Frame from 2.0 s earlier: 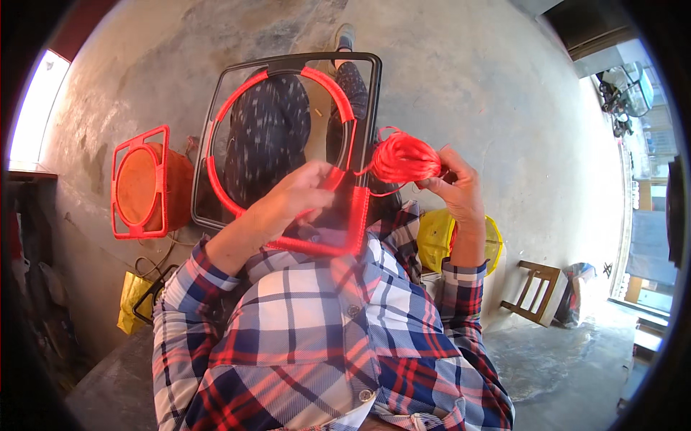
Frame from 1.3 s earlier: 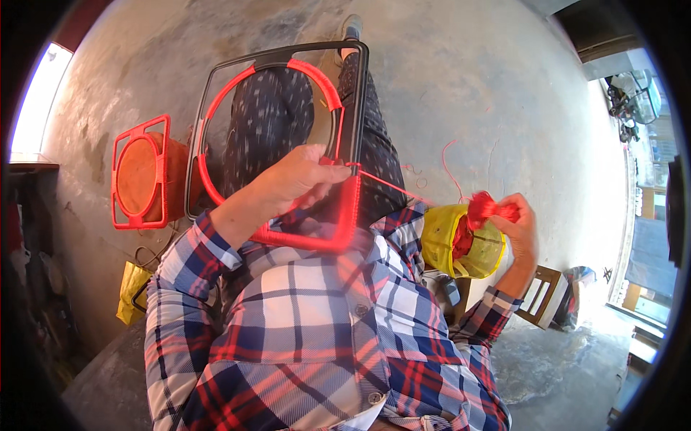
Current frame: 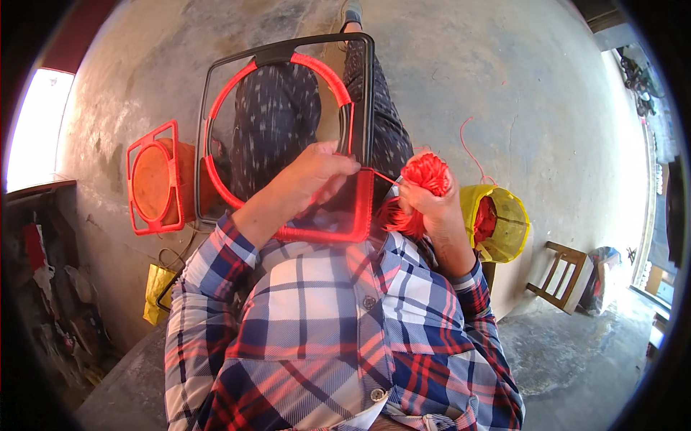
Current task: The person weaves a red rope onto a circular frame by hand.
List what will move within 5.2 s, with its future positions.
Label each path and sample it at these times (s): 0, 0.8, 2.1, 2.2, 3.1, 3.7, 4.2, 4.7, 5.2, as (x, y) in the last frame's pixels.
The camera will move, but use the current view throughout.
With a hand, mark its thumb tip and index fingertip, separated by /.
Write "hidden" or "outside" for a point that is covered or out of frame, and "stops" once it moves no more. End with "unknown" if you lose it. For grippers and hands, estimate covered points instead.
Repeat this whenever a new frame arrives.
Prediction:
bundle of red rope: (418, 190) (382, 193) (527, 184) (522, 172) (456, 159) (324, 140) (336, 188) (353, 162) (357, 165)
left hand: (356, 165)/(354, 164) (335, 203)/(348, 169) (337, 158)/(343, 144) (350, 165)/(353, 159) (339, 145)/(344, 157) (305, 141)/(330, 132) (338, 188)/(342, 160) (344, 176)/(342, 144) (351, 191)/(348, 148)
right hand: (406, 188)/(411, 170) (369, 210)/(361, 158) (541, 161)/(536, 150) (529, 158)/(520, 150) (454, 147)/(455, 127) (388, 152)/(384, 148) (365, 195)/(347, 180) (391, 167)/(386, 166) (382, 182)/(377, 167)

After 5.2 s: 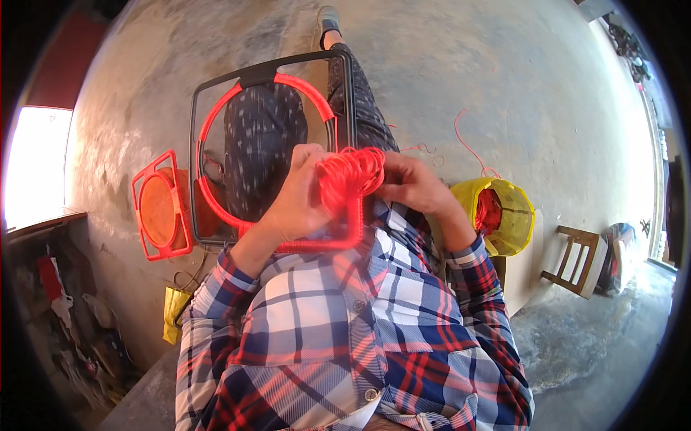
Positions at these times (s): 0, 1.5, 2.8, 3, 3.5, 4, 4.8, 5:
bundle of red rope: (348, 176) (324, 170) (508, 152) (394, 186) (476, 162) (380, 210) (378, 156) (369, 202)
left hand: (345, 201)/(337, 160) (319, 181)/(317, 153) (342, 184)/(342, 171) (346, 181)/(344, 176) (337, 175)/(339, 173) (329, 211)/(332, 182) (309, 193)/(312, 165) (308, 189)/(317, 161)
right hand: (376, 188)/(369, 175) (364, 184)/(350, 159) (532, 129)/(521, 117) (392, 168)/(393, 143) (482, 146)/(478, 135) (393, 215)/(374, 178) (373, 167)/(370, 149) (396, 196)/(399, 187)

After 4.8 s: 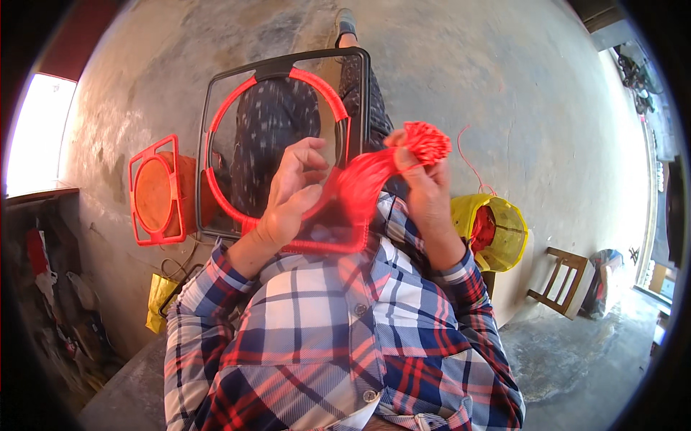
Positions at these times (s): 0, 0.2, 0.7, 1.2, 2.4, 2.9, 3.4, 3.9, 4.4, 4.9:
bundle of red rope: (391, 164) (373, 208) (514, 193) (427, 206) (329, 159) (332, 191) (539, 196) (442, 178) (471, 187) (398, 189)
left hand: (318, 194)/(324, 166) (318, 189)/(328, 163) (339, 184)/(349, 161) (358, 184)/(357, 185) (325, 164)/(341, 159) (345, 192)/(351, 170) (353, 183)/(356, 177) (361, 186)/(353, 186) (345, 192)/(339, 164) (346, 211)/(352, 186)
right hand: (385, 174)/(383, 156) (401, 204)/(404, 196) (522, 179)/(519, 175) (418, 196)/(414, 186) (391, 169)/(390, 157) (377, 202)/(370, 188) (557, 184)/(554, 169) (425, 185)/(425, 171) (460, 193)/(454, 171) (412, 204)/(411, 176)

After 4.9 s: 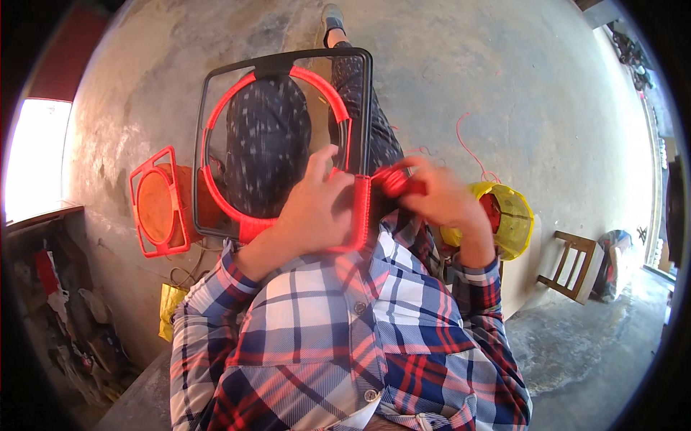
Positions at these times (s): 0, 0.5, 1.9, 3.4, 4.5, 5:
bundle of red rope: (397, 183) (392, 216) (538, 156) (432, 192) (456, 195) (447, 161)
left hand: (346, 209)/(350, 183) (345, 209)/(354, 182) (335, 179)/(341, 153) (355, 166)/(359, 169) (352, 165)/(357, 168) (330, 149)/(339, 157)
right hand: (412, 197)/(410, 169) (398, 225)/(390, 198) (550, 156)/(541, 137) (429, 178)/(423, 167) (455, 183)/(456, 178) (450, 157)/(449, 145)

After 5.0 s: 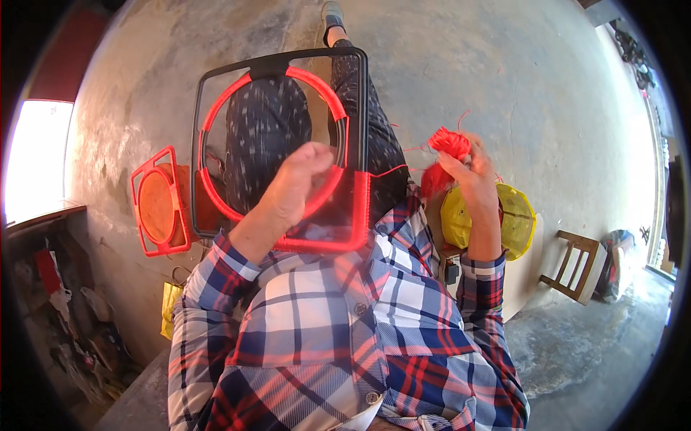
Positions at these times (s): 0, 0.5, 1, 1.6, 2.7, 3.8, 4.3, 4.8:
bundle of red rope: (445, 158) (325, 158) (355, 185) (548, 187) (521, 184) (392, 162) (409, 211) (447, 195)
left hand: (327, 149)/(336, 156) (311, 168)/(332, 148) (319, 181)/(329, 156) (352, 178)/(345, 174) (338, 181)/(335, 154) (324, 186)/(328, 180) (336, 186)/(342, 173) (365, 188)/(362, 178)
right hand: (448, 155)/(447, 143) (376, 163)/(368, 157) (389, 189)/(386, 168) (567, 176)/(560, 163) (537, 179)/(527, 168) (386, 163)/(389, 151) (435, 202)/(435, 198) (439, 187)/(435, 186)

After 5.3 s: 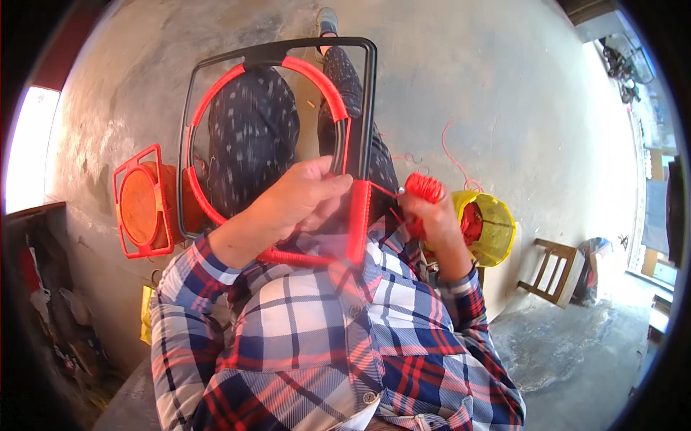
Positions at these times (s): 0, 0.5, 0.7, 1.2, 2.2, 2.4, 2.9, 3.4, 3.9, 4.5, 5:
bundle of red rope: (422, 198) (495, 172) (379, 131) (308, 134) (384, 166) (365, 164) (338, 180) (331, 190) (417, 160) (402, 185) (449, 194)
left hand: (349, 174)/(354, 181) (321, 148)/(343, 170) (316, 145)/(338, 142) (328, 178)/(335, 156) (346, 179)/(341, 143) (347, 183)/(344, 161) (330, 183)/(320, 183) (327, 177)/(319, 184) (328, 158)/(327, 161) (346, 184)/(344, 172) (338, 167)/(337, 170)
right hand: (405, 196)/(408, 199) (502, 151)/(496, 142) (393, 150)/(390, 123) (363, 183)/(370, 163) (381, 146)/(377, 146) (352, 139)/(354, 139) (339, 193)/(336, 158) (347, 196)/(339, 179) (413, 172)/(412, 151) (407, 178)/(406, 164) (451, 185)/(450, 173)

